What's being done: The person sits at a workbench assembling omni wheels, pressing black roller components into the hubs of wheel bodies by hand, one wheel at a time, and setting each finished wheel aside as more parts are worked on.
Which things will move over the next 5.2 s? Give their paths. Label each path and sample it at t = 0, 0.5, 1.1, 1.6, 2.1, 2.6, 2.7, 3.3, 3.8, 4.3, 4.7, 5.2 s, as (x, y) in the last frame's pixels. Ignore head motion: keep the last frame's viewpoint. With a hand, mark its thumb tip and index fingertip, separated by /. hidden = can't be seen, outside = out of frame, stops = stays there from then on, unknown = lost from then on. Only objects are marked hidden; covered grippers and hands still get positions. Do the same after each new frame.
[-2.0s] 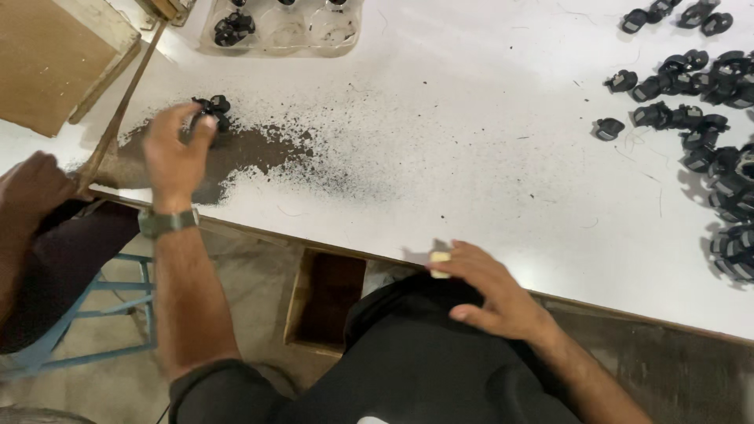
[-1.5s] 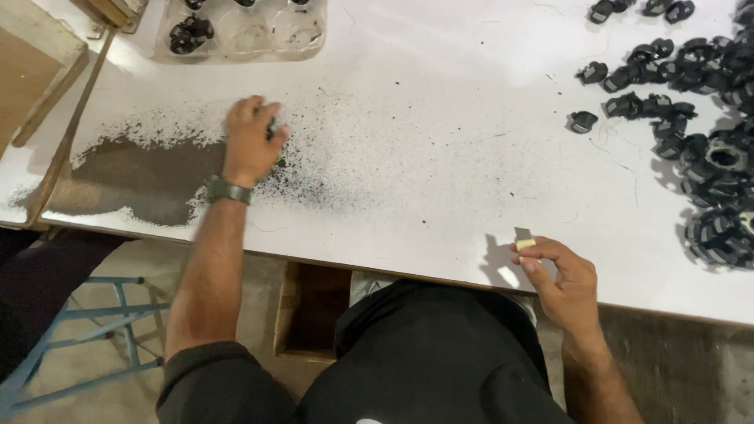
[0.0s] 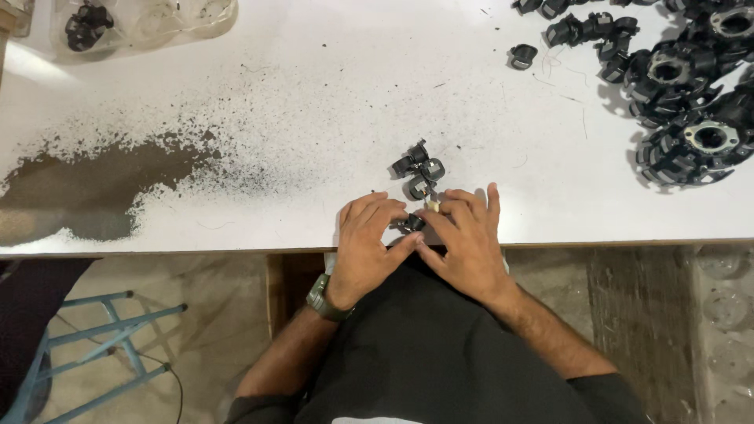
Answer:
small blade with cream taped handle: (432, 204) (441, 205) (435, 242) (433, 245) (435, 249) (434, 247) (435, 248) (437, 253) (435, 248) (447, 201) (438, 208) (434, 208)
left hand: (417, 237)/(404, 216) (391, 254)/(386, 241) (411, 234)/(407, 225) (409, 238)/(409, 230) (409, 232)/(407, 227) (412, 239)/(412, 236) (414, 240)/(415, 236) (408, 235)/(406, 232) (408, 237)/(410, 229) (409, 230)/(403, 204) (400, 234)/(398, 227) (404, 231)/(403, 222)
right hand: (420, 243)/(423, 215) (419, 235)/(433, 214) (432, 247)/(437, 237) (430, 245)/(431, 239) (429, 245)/(431, 239) (430, 243)/(432, 239) (429, 244)/(433, 240) (430, 248)/(434, 244) (431, 243)/(431, 241) (427, 236)/(435, 210) (421, 239)/(429, 218) (421, 243)/(423, 217)

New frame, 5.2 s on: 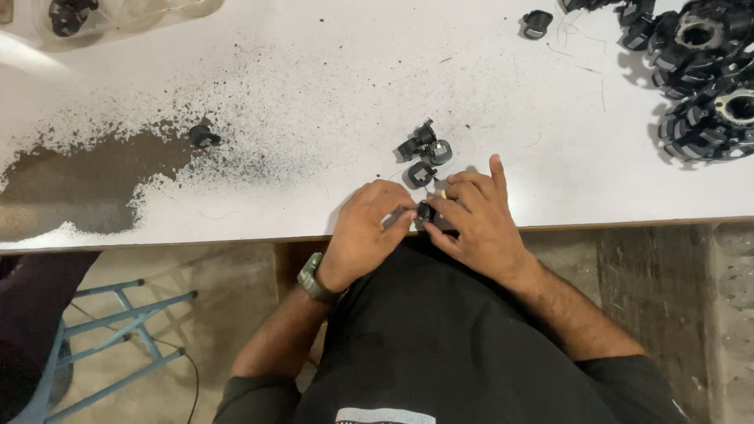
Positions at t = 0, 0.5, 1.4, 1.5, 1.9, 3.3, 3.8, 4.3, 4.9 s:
small blade with cream taped handle: (442, 191) (437, 224) (491, 195) (506, 180) (457, 191) (459, 189) (454, 189) (444, 227) (444, 229)
small black roller component: (425, 213) (432, 212) (481, 176) (502, 160) (508, 148) stops
small black roller component: (419, 174) (419, 174) (422, 172) (417, 165) (430, 205) stops
left hand: (411, 216)/(410, 207) (419, 221)/(411, 218) (410, 199)/(422, 175) (410, 192)/(432, 159) (437, 219)/(419, 200) (421, 225)/(420, 213) (414, 224)/(411, 218) (421, 219)/(417, 207) (422, 220)/(421, 220)
right hand: (429, 228)/(430, 201) (442, 232)/(440, 223) (485, 199)/(489, 191) (502, 192)/(506, 184) (447, 226)/(449, 200) (437, 226)/(450, 200) (436, 222)/(447, 198) (445, 230)/(450, 219) (440, 230)/(442, 220)

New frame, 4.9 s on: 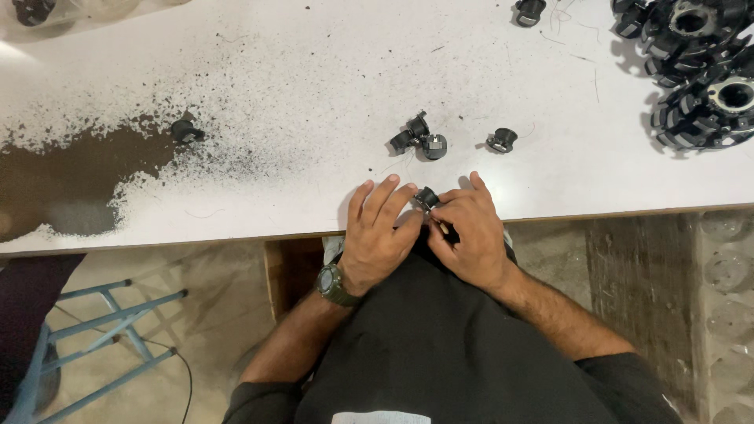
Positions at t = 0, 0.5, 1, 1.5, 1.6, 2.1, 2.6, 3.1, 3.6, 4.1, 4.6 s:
small blade with cream taped handle: (438, 223) (439, 221) (435, 224) (456, 174) (444, 177) (439, 179) (437, 185) (436, 186) (436, 222) (435, 222) (481, 174)
small black roller component: (426, 198) (423, 196) (422, 198) (425, 194) (424, 194) (420, 202) (420, 204) (418, 206) (427, 205) (428, 206) (485, 144)
left hand: (415, 213)/(415, 214) (411, 210)/(410, 205) (411, 213)/(411, 206) (406, 203)/(413, 169) (404, 201)/(408, 179) (404, 207)/(406, 196) (399, 216)/(400, 211) (399, 207)/(398, 203) (410, 212)/(405, 209) (414, 216)/(410, 213) (399, 162)/(399, 137)
right hand: (434, 223)/(436, 214) (436, 221)/(437, 214) (433, 221)/(433, 218) (437, 215)/(442, 189) (430, 215)/(437, 188) (424, 223)/(430, 193) (422, 220)/(430, 196) (423, 223)/(430, 198) (434, 226)/(435, 217) (433, 226)/(434, 218) (485, 193)/(474, 183)

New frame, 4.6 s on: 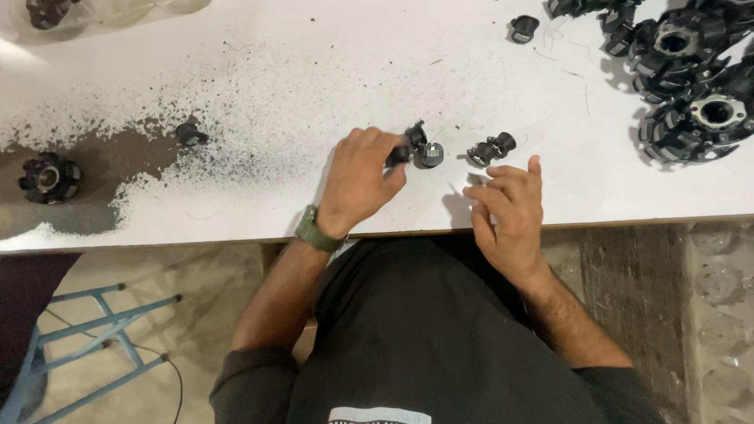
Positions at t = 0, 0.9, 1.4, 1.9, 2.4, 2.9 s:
small blade with cream taped handle: (477, 183) (453, 185) (464, 214) (442, 228) (440, 230) (434, 230)
small black roller component: (399, 154) (431, 199) (427, 203) stops
left hand: (397, 169)/(398, 145) (403, 223)/(400, 220) (418, 229)/(408, 209) (412, 220)/(412, 214) stops
right hand: (480, 201)/(469, 191) (431, 217)/(442, 196) (449, 225)/(452, 214) (437, 229)/(438, 220) (435, 229)/(436, 223) (433, 230)/(436, 227)

